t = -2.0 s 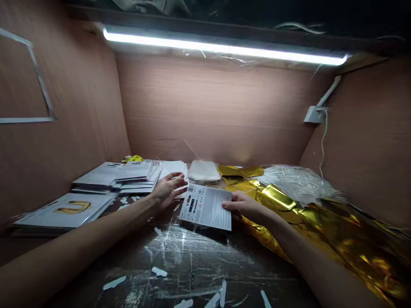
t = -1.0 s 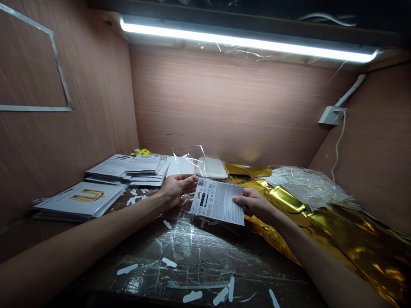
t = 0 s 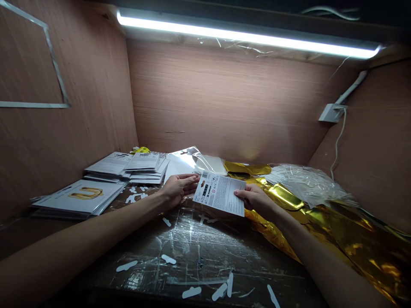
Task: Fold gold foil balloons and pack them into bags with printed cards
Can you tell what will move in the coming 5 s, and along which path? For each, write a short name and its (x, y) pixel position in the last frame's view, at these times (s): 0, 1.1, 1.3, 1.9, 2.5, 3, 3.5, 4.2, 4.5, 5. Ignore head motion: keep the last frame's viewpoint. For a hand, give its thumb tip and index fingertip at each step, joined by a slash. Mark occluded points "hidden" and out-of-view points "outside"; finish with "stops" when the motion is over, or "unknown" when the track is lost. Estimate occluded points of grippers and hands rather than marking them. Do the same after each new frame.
printed card: (220, 193) (224, 184) (225, 183) (226, 182) (222, 182) (222, 181) (219, 180) stops
clear plastic bag: (193, 164) (197, 165) (198, 167) (197, 163) (193, 165) (193, 161) (193, 156) (193, 157) stops
left hand: (196, 179)/(199, 176) (198, 179)/(202, 177) (197, 181)/(204, 179) (198, 181)/(205, 178) (206, 190)/(208, 180) (208, 192)/(209, 176) (204, 186)/(202, 174) (199, 184)/(202, 176) (201, 178)/(203, 179) (200, 176)/(203, 177)
right hand: (233, 192)/(240, 198) (238, 180)/(238, 187) (238, 180)/(238, 188) (242, 179)/(243, 189) (238, 180)/(235, 187) (238, 180)/(235, 187) (233, 182)/(235, 193) (231, 184)/(232, 195) (231, 185)/(233, 194) (228, 187)/(229, 196)

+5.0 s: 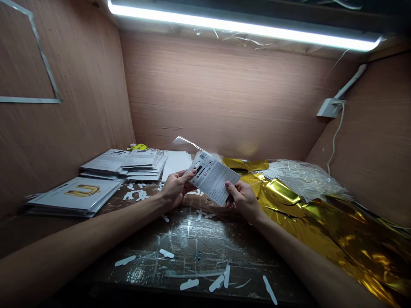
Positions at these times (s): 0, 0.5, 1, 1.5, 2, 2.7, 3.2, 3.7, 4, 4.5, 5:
clear plastic bag: (191, 157) (195, 164) (194, 162) (199, 163) (201, 164) (203, 171) (204, 174) (206, 177) (208, 181) stops
left hand: (198, 172)/(200, 173) (208, 183)/(208, 181) (196, 172)/(199, 172) (190, 167)/(196, 167) (191, 169)/(198, 168) (196, 169)/(199, 169) (199, 173)/(201, 171) (187, 163)/(194, 168) (191, 170)/(192, 173) (192, 173)/(191, 174) (191, 172)/(192, 170)
right hand: (226, 182)/(226, 192) (224, 182)/(226, 190) (221, 185)/(222, 197) (225, 183)/(227, 194) (227, 182)/(229, 192) (221, 184)/(222, 197) (219, 184)/(222, 197) (222, 184)/(225, 198) (224, 186)/(228, 198) stops

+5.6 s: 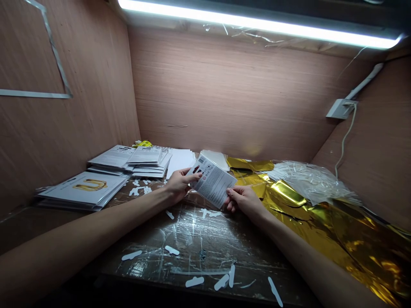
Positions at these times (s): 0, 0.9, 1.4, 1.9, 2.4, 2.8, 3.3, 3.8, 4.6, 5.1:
printed card: (211, 181) (210, 180) (206, 178) (203, 177) (204, 178) (201, 176) (202, 177) (207, 180) (209, 186) (209, 187)
clear plastic bag: (211, 181) (210, 181) (206, 180) (204, 179) (208, 182) (205, 180) (205, 181) (211, 183) (211, 190) (211, 191)
thin white straw: hidden hidden hidden hidden (269, 164) (241, 159) (235, 177) (229, 181) hidden hidden
left hand: (201, 173)/(202, 169) (203, 174)/(203, 171) (206, 177)/(205, 173) (203, 174)/(203, 170) (199, 173)/(203, 172) (198, 171)/(201, 171) (198, 171)/(200, 172) (205, 178)/(204, 178) (205, 183)/(211, 183) (206, 184)/(211, 183)
right hand: (224, 188)/(228, 200) (221, 187)/(225, 199) (221, 190)/(225, 201) (275, 176)/(279, 176) (277, 172)/(280, 171) (255, 160)/(251, 160) (247, 176)/(244, 178) (242, 179)/(236, 178) (243, 201)/(235, 189) (236, 196)/(231, 187)

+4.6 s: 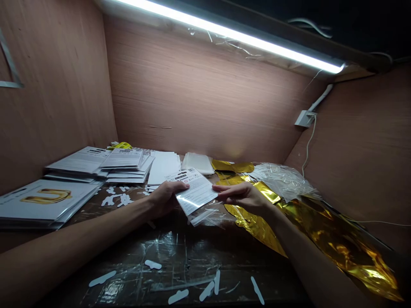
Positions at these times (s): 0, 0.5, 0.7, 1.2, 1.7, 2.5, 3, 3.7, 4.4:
printed card: (194, 191) (194, 192) (196, 184) (200, 180) (198, 182) (196, 182) (199, 199) (196, 203) (196, 205)
clear plastic bag: (196, 195) (196, 196) (198, 188) (200, 181) (198, 184) (197, 185) (199, 201) (196, 205) (196, 205)
left hand: (190, 188)/(196, 187) (191, 188)/(196, 188) (193, 184)/(198, 184) (203, 202)/(204, 203) (200, 205)/(203, 201) (194, 198)/(201, 190) (203, 199)/(188, 207) (195, 217)/(194, 215) unknown
right hand: (228, 205)/(220, 193) (221, 200)/(216, 191) (219, 191)/(215, 186) (200, 209)/(197, 208) (198, 210)/(197, 214) (237, 180)/(238, 172) (215, 212)/(213, 218) (210, 215)/(214, 215) (219, 213)/(217, 216)

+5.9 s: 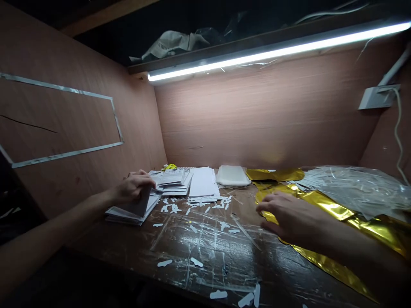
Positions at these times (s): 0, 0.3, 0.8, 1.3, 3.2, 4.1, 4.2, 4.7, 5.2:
gold foil letter balloon: (302, 218) (302, 218) (320, 229) hidden (243, 227) (248, 216) (246, 217) (246, 221) (245, 221)
left hand: (150, 186)/(155, 188) (155, 191)/(159, 194) (217, 206)/(222, 205) (234, 212)/(239, 203) (231, 230)/(236, 238) (239, 237)/(245, 214) (238, 232)/(243, 228) (232, 226)/(231, 232) (218, 215)/(218, 220)
right hand: (264, 225)/(264, 219) (300, 165)/(295, 171) (286, 209)/(282, 200) unknown

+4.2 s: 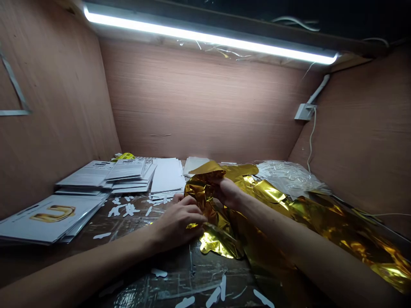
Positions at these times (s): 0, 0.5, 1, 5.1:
gold foil letter balloon: (215, 214) (215, 218) (212, 217) (205, 228)
left hand: (206, 230)/(210, 226) (199, 224)/(197, 231) (184, 214)/(184, 220) (182, 268)/(184, 235)
right hand: (206, 176)/(204, 178) (243, 175)/(240, 163) (252, 240)/(247, 250) (287, 261)/(273, 254)

